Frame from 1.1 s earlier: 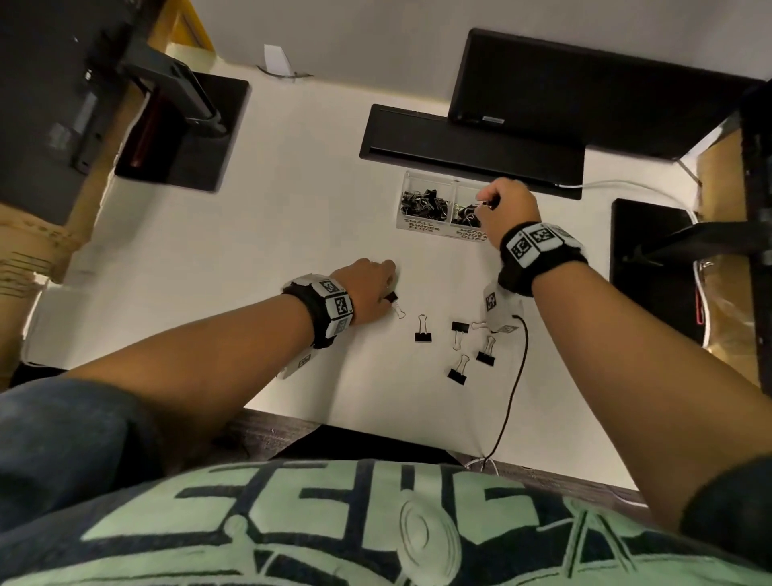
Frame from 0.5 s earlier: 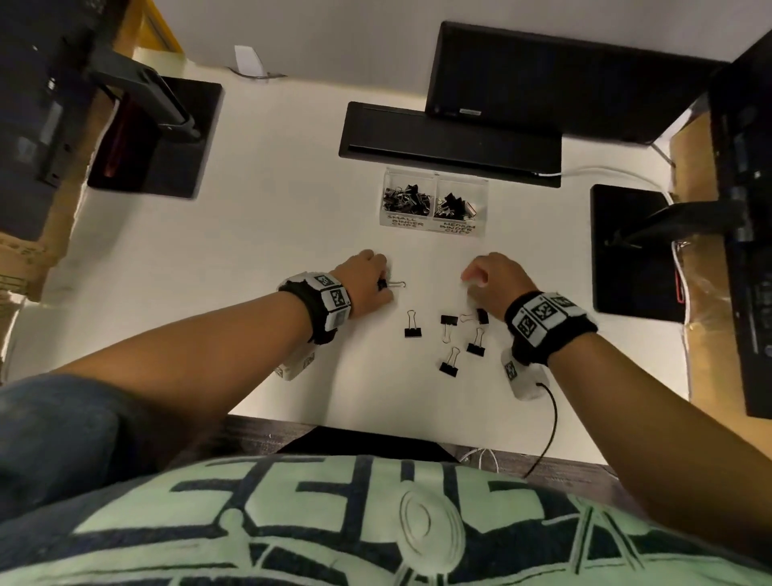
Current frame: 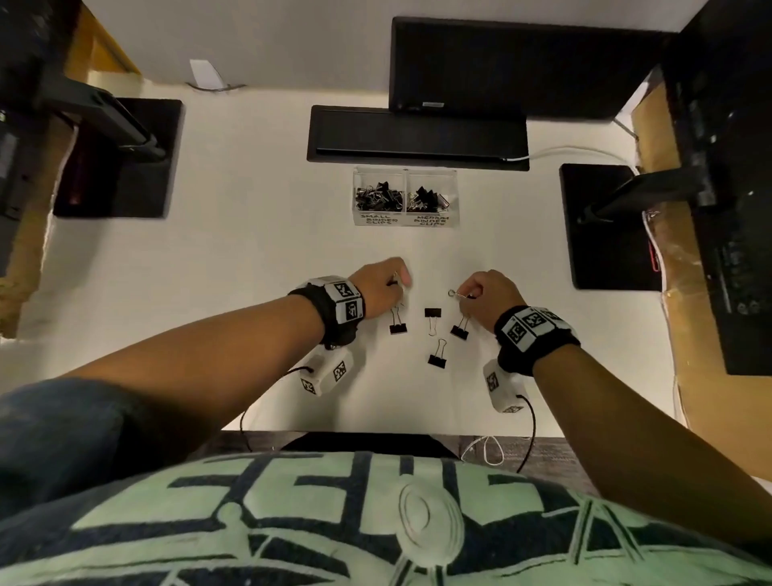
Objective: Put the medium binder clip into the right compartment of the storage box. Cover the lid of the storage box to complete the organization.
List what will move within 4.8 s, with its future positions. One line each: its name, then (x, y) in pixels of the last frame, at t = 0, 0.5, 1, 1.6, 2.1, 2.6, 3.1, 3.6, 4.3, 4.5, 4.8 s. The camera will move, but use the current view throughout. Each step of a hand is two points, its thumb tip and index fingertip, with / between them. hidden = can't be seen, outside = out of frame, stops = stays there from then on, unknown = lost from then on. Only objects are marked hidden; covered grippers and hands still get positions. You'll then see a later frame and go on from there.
black binder clip: (398, 326) (398, 327) (398, 310) (402, 229) hidden hidden hidden hidden hidden hidden hidden
black binder clip: (433, 315) (433, 312) (450, 238) (441, 193) hidden hidden hidden hidden hidden hidden hidden
black binder clip: (460, 330) (460, 330) (460, 330) (460, 330) (455, 297) (449, 289) (461, 264) (433, 177) hidden hidden hidden
black binder clip: (437, 359) (437, 359) (437, 359) (437, 359) (437, 359) (437, 359) (440, 364) (413, 273) hidden hidden hidden
left hand: (392, 284)/(407, 286) (401, 335)/(402, 313) (398, 314)/(392, 300) (413, 232)/(407, 225) (444, 196)/(433, 182) (430, 203)/(437, 177) (436, 370)/(450, 358) (417, 279)/(421, 265) (405, 182)/(403, 161) (345, 161)/(333, 160) (352, 170)/(360, 181)
right hand: (464, 300)/(460, 294) (426, 310)/(438, 298) (440, 236)/(440, 225) (450, 193)/(431, 186) (460, 316)/(443, 302) (450, 305)/(448, 296) (477, 267)/(460, 269) (452, 193)/(438, 184) (470, 176)/(459, 173) (460, 169)/(455, 183) (457, 163)/(456, 178)

